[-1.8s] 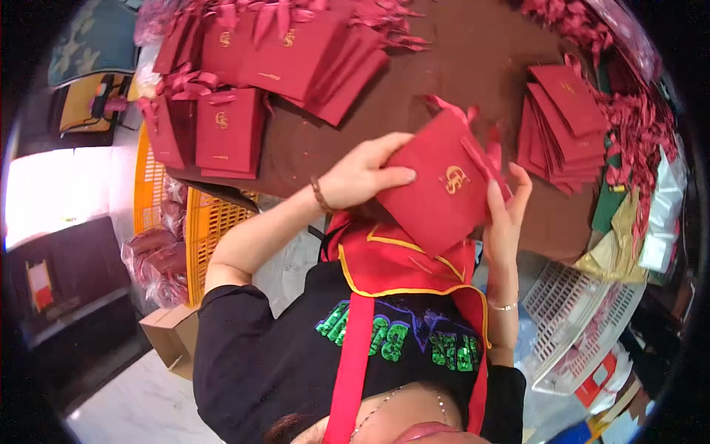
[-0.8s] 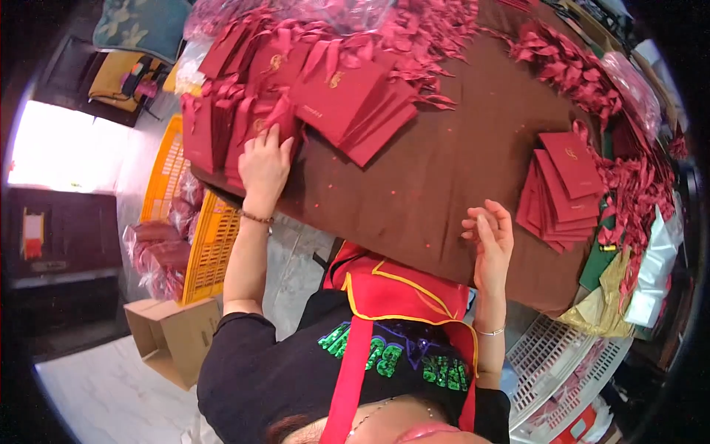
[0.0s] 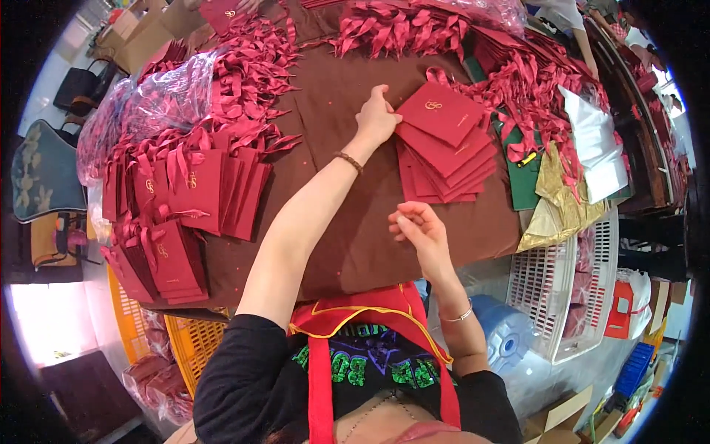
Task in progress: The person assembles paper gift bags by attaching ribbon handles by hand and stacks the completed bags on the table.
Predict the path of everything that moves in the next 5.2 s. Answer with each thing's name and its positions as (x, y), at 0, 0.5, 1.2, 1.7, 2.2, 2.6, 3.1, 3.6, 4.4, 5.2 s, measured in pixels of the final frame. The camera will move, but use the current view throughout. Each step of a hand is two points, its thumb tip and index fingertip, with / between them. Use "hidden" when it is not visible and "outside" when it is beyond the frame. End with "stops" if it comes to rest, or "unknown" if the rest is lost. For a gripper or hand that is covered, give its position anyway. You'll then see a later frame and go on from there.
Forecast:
red paper gift bag with gold logo: (440, 112) (437, 105) (386, 173) (361, 227) (366, 237) (372, 235) (364, 242) (366, 239) (372, 265) (352, 263)
red satin ribbon: hidden hidden hidden hidden hidden (313, 101) (307, 190) (314, 219) (313, 151) (313, 151)
red satin ribbon: hidden hidden hidden hidden hidden hidden hidden hidden (285, 148) (308, 198)
left hand: (405, 114)/(386, 92) (417, 103)/(389, 95) (366, 143)/(368, 126) (292, 106)/(295, 101) (298, 98)/(299, 94) (319, 139)/(320, 139) (343, 220)/(342, 215) (211, 125)/(204, 101) (265, 125)/(267, 110) (336, 229)/(337, 227)
right hand: (400, 218)/(399, 205) (417, 181)/(417, 169) (412, 199)/(413, 184) (358, 216)/(365, 182) (361, 221)/(366, 191) (379, 208)/(371, 194) (372, 212)/(366, 200) (362, 208)/(358, 182) (360, 239)/(354, 227) (359, 228)/(351, 221)

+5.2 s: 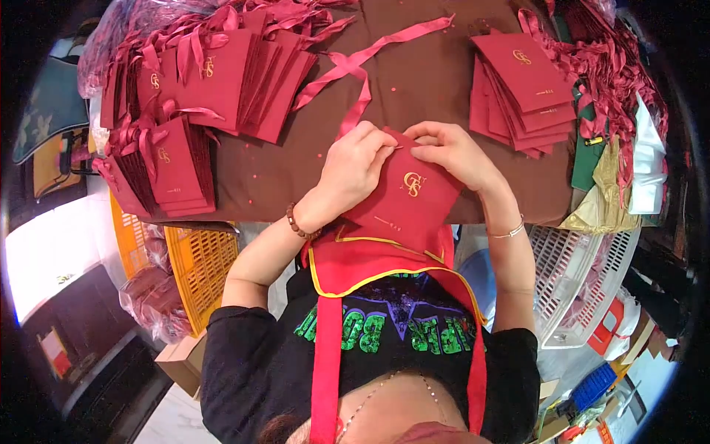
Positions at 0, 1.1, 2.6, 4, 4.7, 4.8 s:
red paper gift bag with gold logo: (405, 192) (405, 189) (396, 190) (413, 170) stops
red satin ribbon: (361, 102) (366, 96) (365, 99) (373, 87) stops
left hand: (388, 147)/(389, 144) (390, 141)/(386, 141) (370, 157)/(371, 153) (391, 129)/(388, 126) (397, 130)/(392, 128) (396, 134)/(393, 131)
right hand: (415, 151)/(404, 140) (414, 154)/(408, 139) (388, 159)/(385, 144) (419, 138)/(418, 124) (421, 141)/(409, 128) (421, 142)/(409, 127)

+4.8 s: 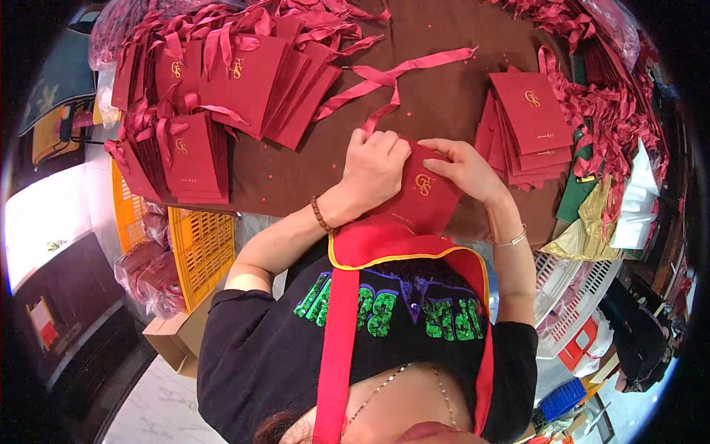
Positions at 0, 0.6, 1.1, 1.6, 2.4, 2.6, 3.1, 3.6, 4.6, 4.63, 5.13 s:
red paper gift bag with gold logo: (417, 189) (413, 195) (406, 199) (403, 202) (405, 202) (404, 199) (411, 194) (410, 192) (402, 208) (403, 208) (400, 194)
red satin ribbon: (389, 107) (387, 114) (385, 111) (384, 115) (365, 172) (369, 168) (379, 151) (386, 154) (392, 140) (393, 140) (402, 142)
left hand: (404, 156)/(402, 153) (398, 163)/(400, 162) (396, 164)/(396, 158) (386, 154)/(399, 144) (387, 156)/(412, 135) (388, 151)/(408, 127) (394, 89)/(399, 75) (377, 105)/(366, 97) (416, 165)/(427, 159) (414, 166)/(425, 160) (404, 150)/(408, 127)
right hand: (426, 165)/(416, 148) (423, 173)/(416, 153) (409, 169)/(407, 151) (397, 181)/(398, 165) (400, 179)/(395, 165) (400, 178)/(396, 166) (416, 177)/(418, 161) (430, 180)/(439, 161) (430, 185)/(434, 168) (431, 188)/(435, 172) (435, 178)/(435, 171)

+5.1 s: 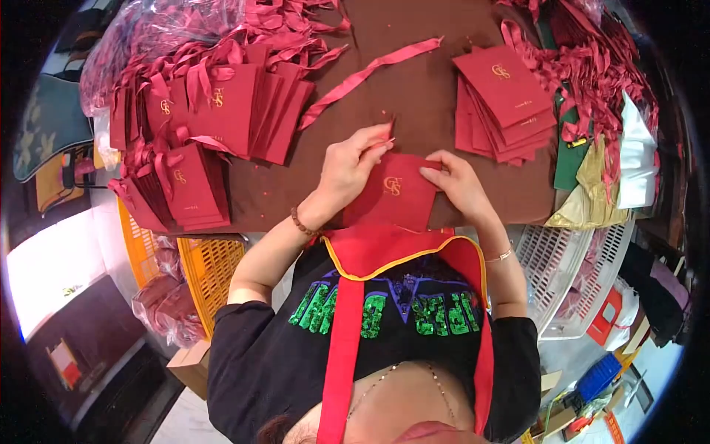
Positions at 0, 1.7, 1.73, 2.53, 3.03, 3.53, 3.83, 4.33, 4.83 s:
red paper gift bag with gold logo: (392, 193) (389, 198) (388, 197) (386, 193) (387, 197) (371, 201) (370, 203) stops
red satin ribbon: (383, 142) (342, 173) (343, 172) (331, 173) (337, 176) (382, 177) (376, 181) (363, 179) (370, 178)
left hand: (385, 149)/(386, 127) (403, 170)/(397, 172) (404, 170)/(398, 172) (398, 165)/(387, 169) (401, 178)/(396, 179) (397, 165)/(398, 151) (395, 168)/(402, 149) (391, 130)/(400, 124) (395, 88)/(401, 82)
right hand: (423, 172)/(423, 165) (416, 168)/(416, 165) (416, 167)/(417, 165) (416, 171)/(412, 167) (415, 177)/(412, 172) (409, 185)/(407, 175) (405, 182)/(406, 173) (400, 187)/(402, 177) (394, 198)/(396, 178)

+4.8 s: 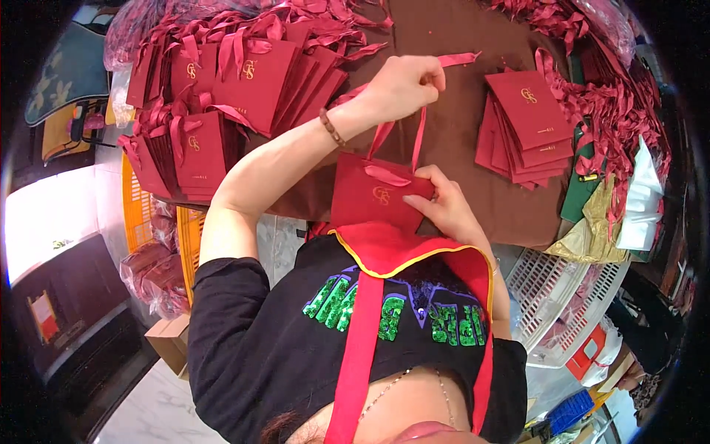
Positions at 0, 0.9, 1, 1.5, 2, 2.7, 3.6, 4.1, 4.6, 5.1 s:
red paper gift bag with gold logo: (378, 198) (439, 192) (431, 184) (416, 173) (413, 167) (404, 179) (401, 188) stops
red satin ribbon: (446, 61) (446, 61) (403, 71) (396, 70) (404, 50) hidden (316, 137) stops
red satin ribbon: (388, 174) (445, 159) (438, 140) (429, 135) (430, 126) (411, 129) (417, 125) stops
left hand: (427, 90)/(434, 86) (449, 157)/(461, 137) (430, 89)/(435, 70) (398, 99)/(394, 92) (414, 63)/(396, 46) (389, 63)/(392, 60) (378, 153)/(376, 145) (390, 153)/(384, 150) (392, 153)/(385, 151) (390, 163)/(392, 158)
right hand: (408, 198)/(413, 179) (475, 171)/(470, 144) (466, 179)/(468, 148) (444, 162)/(453, 140) (439, 163)/(453, 142) (424, 146)/(423, 142) (410, 158)/(407, 148) stops

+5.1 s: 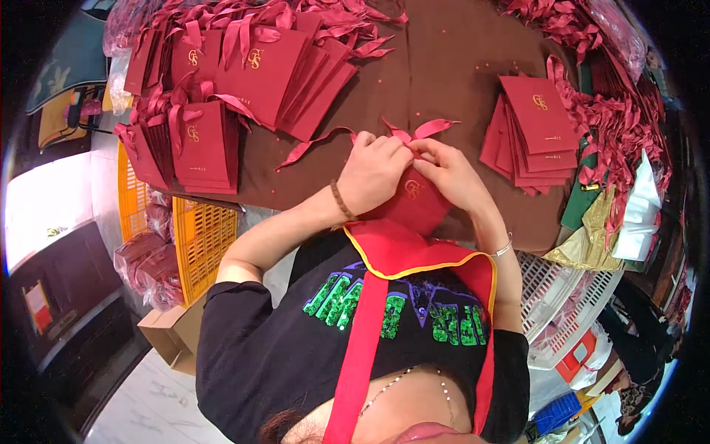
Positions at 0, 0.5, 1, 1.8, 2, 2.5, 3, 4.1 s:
red satin ribbon: (327, 134) (377, 175) (364, 177) (364, 164) (395, 163) (377, 160) (342, 152) (353, 162)
red satin ribbon: (425, 128) (423, 138) (423, 139) (424, 143) (433, 142) (434, 145) (420, 140) (417, 139)
left hand: (396, 163)/(398, 158) (402, 137)/(399, 137) (398, 160)/(395, 159) (413, 92)/(408, 88) (403, 142)/(403, 136) (371, 167)/(383, 130) (290, 177)/(301, 148) (411, 181)/(415, 176)
right hand: (416, 163)/(411, 149) (410, 174)/(417, 161) (406, 178)/(413, 166) (412, 184)/(414, 172) (418, 174)/(426, 162) (444, 195)/(450, 180) (430, 184)/(437, 169) (439, 180)/(439, 179)

